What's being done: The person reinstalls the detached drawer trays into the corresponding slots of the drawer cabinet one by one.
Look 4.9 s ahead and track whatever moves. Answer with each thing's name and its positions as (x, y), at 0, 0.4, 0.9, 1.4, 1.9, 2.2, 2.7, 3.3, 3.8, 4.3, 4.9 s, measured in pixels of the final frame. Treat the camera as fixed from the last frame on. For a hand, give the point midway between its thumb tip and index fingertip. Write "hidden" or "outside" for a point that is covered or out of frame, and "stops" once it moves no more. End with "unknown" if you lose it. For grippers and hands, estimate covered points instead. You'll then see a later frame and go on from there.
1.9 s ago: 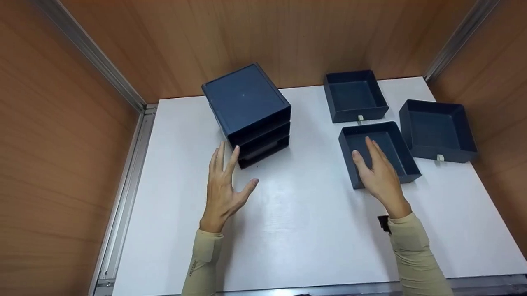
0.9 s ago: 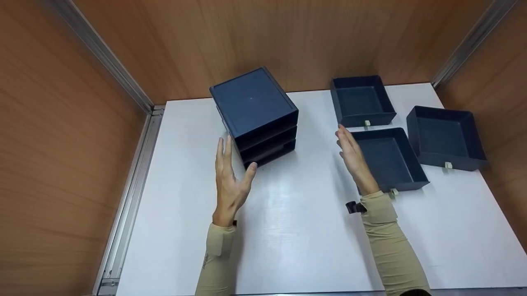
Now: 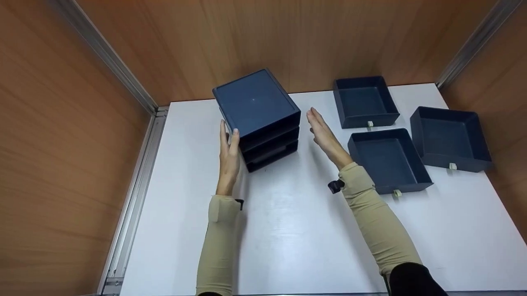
dark blue drawer cabinet: (259, 118) (259, 117) (259, 119) (260, 128) stops
left hand: (226, 126) (228, 125) (231, 129) (240, 145) (229, 140) (230, 132) stops
right hand: (307, 110) (293, 105) (293, 109) (297, 114) (298, 116) (299, 115) (313, 117) (342, 128) (361, 150) (388, 174) (388, 186)

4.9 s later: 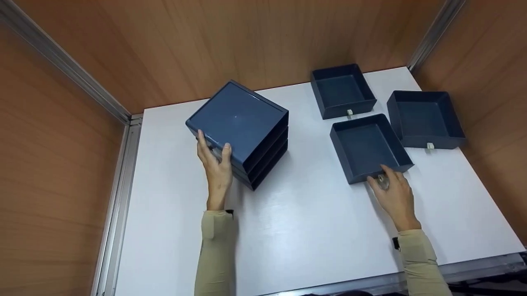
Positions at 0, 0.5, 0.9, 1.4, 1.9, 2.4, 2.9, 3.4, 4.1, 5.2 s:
dark blue drawer tray: (371, 148) (371, 147) (368, 149) (352, 148) (329, 153) (312, 159) (301, 164) (296, 166) (288, 159) (279, 149)
right hand: (372, 173) (372, 175) (371, 176) (362, 177) (347, 185) (334, 193) (326, 196) (319, 195) (308, 178) (283, 170)

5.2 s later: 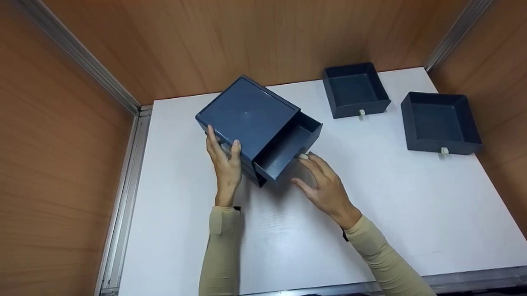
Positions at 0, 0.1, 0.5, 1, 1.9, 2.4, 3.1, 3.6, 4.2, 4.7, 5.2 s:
dark blue drawer tray: (289, 147) (287, 146) (284, 145) (280, 143) stops
right hand: (292, 169) (290, 169) (284, 168) (275, 163) (270, 161) (273, 160) (293, 148) (311, 139) (330, 131) (339, 122) (349, 115)

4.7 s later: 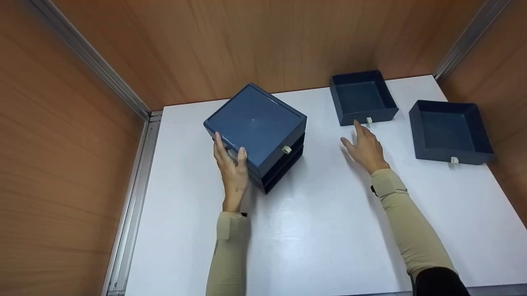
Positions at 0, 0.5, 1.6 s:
right hand: (346, 130) (355, 122) (357, 118)

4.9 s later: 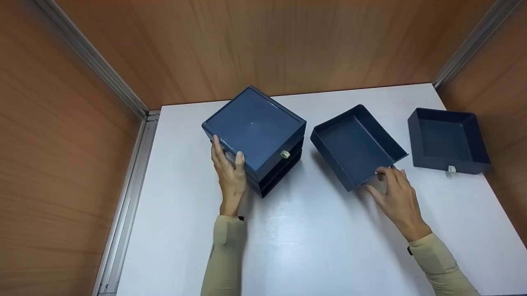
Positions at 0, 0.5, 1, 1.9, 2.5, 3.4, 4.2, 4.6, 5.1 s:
dark blue drawer tray: (357, 147) (351, 154) (337, 167) (317, 183) (308, 189) (301, 183) (300, 181) (299, 180) (294, 175)
right hand: (369, 180) (364, 188) (353, 199) (337, 216) (326, 222) (314, 209) (316, 208) (312, 208) (298, 202)

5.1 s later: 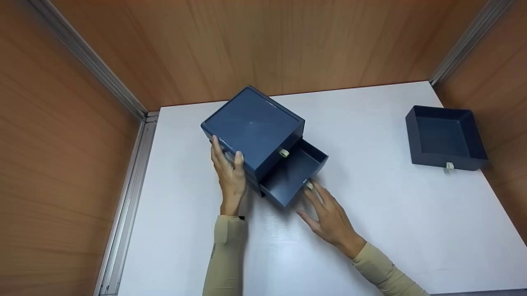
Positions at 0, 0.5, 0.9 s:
right hand: (298, 200) (284, 189) (280, 184)

